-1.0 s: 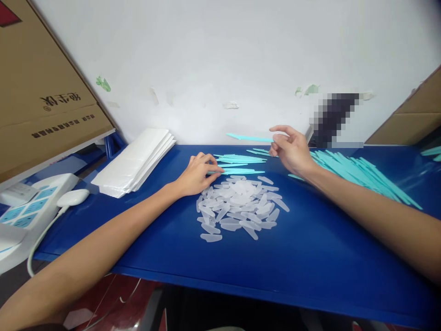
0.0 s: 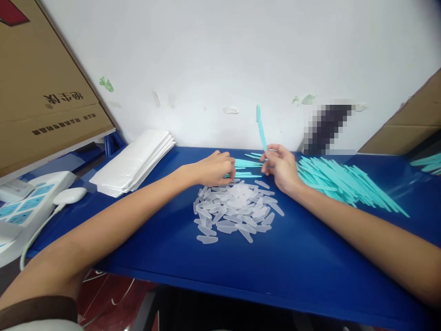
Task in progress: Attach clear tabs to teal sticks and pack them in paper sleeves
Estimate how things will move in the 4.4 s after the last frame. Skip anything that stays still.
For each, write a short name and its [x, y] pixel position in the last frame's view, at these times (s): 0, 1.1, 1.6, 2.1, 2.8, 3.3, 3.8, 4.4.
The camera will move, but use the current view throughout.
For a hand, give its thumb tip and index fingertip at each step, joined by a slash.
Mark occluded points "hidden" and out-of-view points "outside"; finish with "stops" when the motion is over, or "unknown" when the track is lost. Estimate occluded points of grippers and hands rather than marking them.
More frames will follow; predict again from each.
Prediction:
teal stick: [262, 131] [234, 160] [235, 165] [233, 167] stops
clear plastic tab: [229, 177] [208, 157] [213, 164] hidden hidden hidden hidden hidden
clear plastic tab: hidden hidden hidden hidden hidden [225, 184] [224, 183] [212, 161]
left hand: [231, 181]/[229, 182] [208, 157]/[208, 158] [215, 163]/[218, 166] [210, 168]/[212, 167] [211, 169]/[214, 169] [223, 184]/[229, 186] [222, 181]/[221, 183] [209, 163]/[210, 163]
right hand: [262, 152]/[266, 150] [260, 160]/[254, 159] [255, 163]/[248, 164] [260, 163]/[253, 163] [257, 163]/[255, 166] [259, 161]/[257, 162] stops

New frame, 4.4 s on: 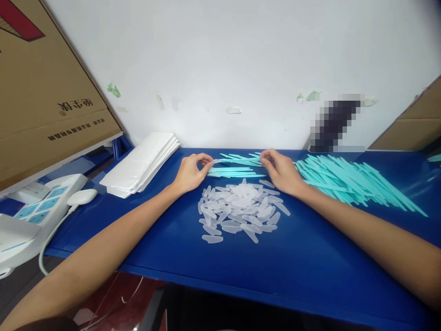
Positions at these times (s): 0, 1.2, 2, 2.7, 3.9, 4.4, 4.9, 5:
clear plastic tab: hidden hidden hidden [224, 162] [206, 153] [210, 156] [214, 164] [214, 168]
left hand: [213, 163]/[214, 164] [214, 166]/[215, 166] [229, 179]/[243, 181] [218, 164]/[219, 163] [206, 152]/[204, 153] [210, 156]/[209, 157] [212, 165]/[212, 166] [211, 165]/[212, 166]
right hand: [263, 160]/[260, 160] [259, 165]/[254, 165] [256, 167]/[257, 171] [257, 169]/[256, 173] [259, 164]/[262, 169] [260, 163]/[262, 168] [261, 161]/[261, 163] [262, 161]/[264, 163]

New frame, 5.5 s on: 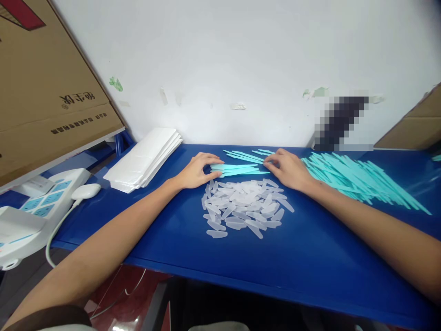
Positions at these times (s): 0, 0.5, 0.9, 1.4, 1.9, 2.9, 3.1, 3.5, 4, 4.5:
teal stick: [247, 159] [246, 155] [257, 127] [265, 128] [276, 128] [273, 134] [277, 134] [275, 132] [266, 142] [251, 139]
clear plastic tab: hidden hidden hidden hidden hidden hidden [255, 155] [208, 160] [210, 159] [213, 156]
left hand: [222, 174]/[225, 165] [222, 170]/[226, 165] [231, 177]/[235, 180] [251, 173]/[251, 176] [265, 176]/[266, 182] [266, 169]/[273, 171] [251, 160]/[256, 161] [208, 159]/[209, 157] stops
right hand: [266, 163]/[264, 166] [266, 158]/[267, 163] [268, 149]/[267, 154] [273, 148]/[273, 153] [277, 146]/[278, 154] [277, 147]/[280, 153] [278, 148]/[280, 154] [275, 147]/[277, 158] [270, 152]/[276, 164] [264, 153]/[262, 163]

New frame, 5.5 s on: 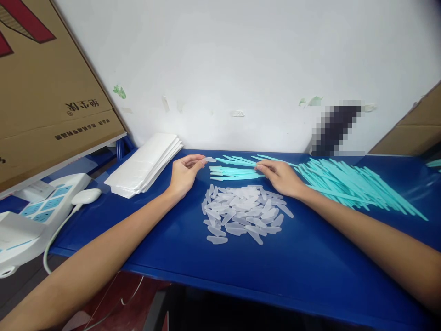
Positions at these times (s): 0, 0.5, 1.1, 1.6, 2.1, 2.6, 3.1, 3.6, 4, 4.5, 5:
teal stick: [244, 161] [244, 161] [244, 161] [244, 161] [245, 163] [246, 153] [238, 160] [242, 158] [238, 162] [234, 165] [237, 171]
clear plastic tab: [210, 160] [219, 169] [218, 170] hidden hidden hidden hidden hidden hidden hidden hidden
clear plastic tab: hidden hidden hidden [213, 192] [213, 193] [219, 178] [209, 163] [211, 161] [209, 159] [209, 160] [217, 170]
left hand: [209, 160]/[205, 159] [219, 172]/[218, 170] [217, 175]/[218, 176] [208, 189]/[223, 192] [217, 196]/[220, 196] [217, 180]/[217, 183] [206, 164]/[208, 163] [210, 161]/[208, 160] [207, 159]/[206, 159] [208, 160]/[208, 159] [215, 173]/[215, 172]
right hand: [257, 166]/[255, 173] [256, 166]/[252, 170] [269, 162]/[268, 173] [267, 168]/[256, 169] [258, 169]/[259, 172] [264, 162]/[264, 165] [261, 165]/[261, 168] [261, 165]/[263, 168] [259, 167]/[261, 170] [258, 169]/[260, 171] [264, 164]/[264, 166]

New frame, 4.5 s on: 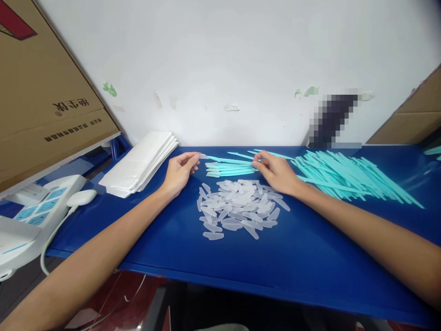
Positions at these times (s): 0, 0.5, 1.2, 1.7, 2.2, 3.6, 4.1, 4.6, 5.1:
teal stick: [243, 155] [243, 155] [246, 155] [236, 165] [234, 167] hidden hidden hidden hidden
clear plastic tab: [204, 156] [212, 166] hidden hidden hidden hidden hidden hidden hidden
clear plastic tab: hidden hidden [211, 188] [212, 171] [213, 167] hidden hidden hidden hidden
bunch of teal sticks with tabs: hidden hidden hidden hidden hidden [229, 171] [230, 167] [233, 166] [260, 125]
white paper sleeve: [138, 160] [138, 160] [138, 160] [138, 160] [138, 160] [145, 155] [140, 140] [154, 118] [158, 129]
left hand: [202, 156]/[203, 156] [211, 169]/[211, 168] [209, 190]/[212, 188] [210, 170]/[208, 172] [212, 170]/[211, 171] [159, 155]/[142, 143] [159, 147]/[139, 125] [170, 138]/[149, 113] [159, 132]/[159, 125]
right hand: [253, 163]/[255, 165] [260, 159]/[260, 160] [263, 158]/[263, 162] [260, 159]/[262, 165] [258, 162]/[258, 166] [228, 180]/[229, 171] [230, 177]/[228, 170] [233, 167]/[232, 168] [249, 134]/[252, 131]

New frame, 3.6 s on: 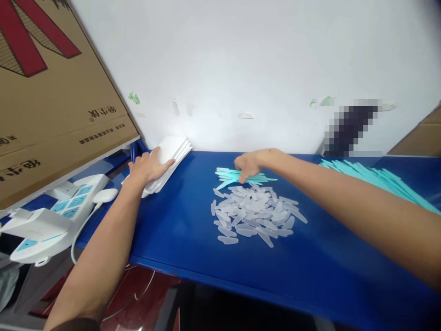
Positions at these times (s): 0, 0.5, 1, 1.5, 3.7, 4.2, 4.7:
bunch of teal sticks with tabs: [243, 177] [243, 173] [246, 171] [276, 133] hidden hidden hidden
white paper sleeve: [164, 158] [163, 144] [180, 127] [182, 136] [377, 108] outside outside
left hand: [176, 159]/[161, 147] [177, 151]/[161, 130] [191, 144]/[172, 121] [181, 138]/[179, 131] [321, 118]/[369, 121] [213, 137]/[221, 143] [207, 159]/[209, 162]
right hand: [242, 185]/[242, 176] [244, 182]/[241, 176] [246, 173]/[244, 173] [264, 142]/[267, 138] [368, 28]/[361, 56] outside outside

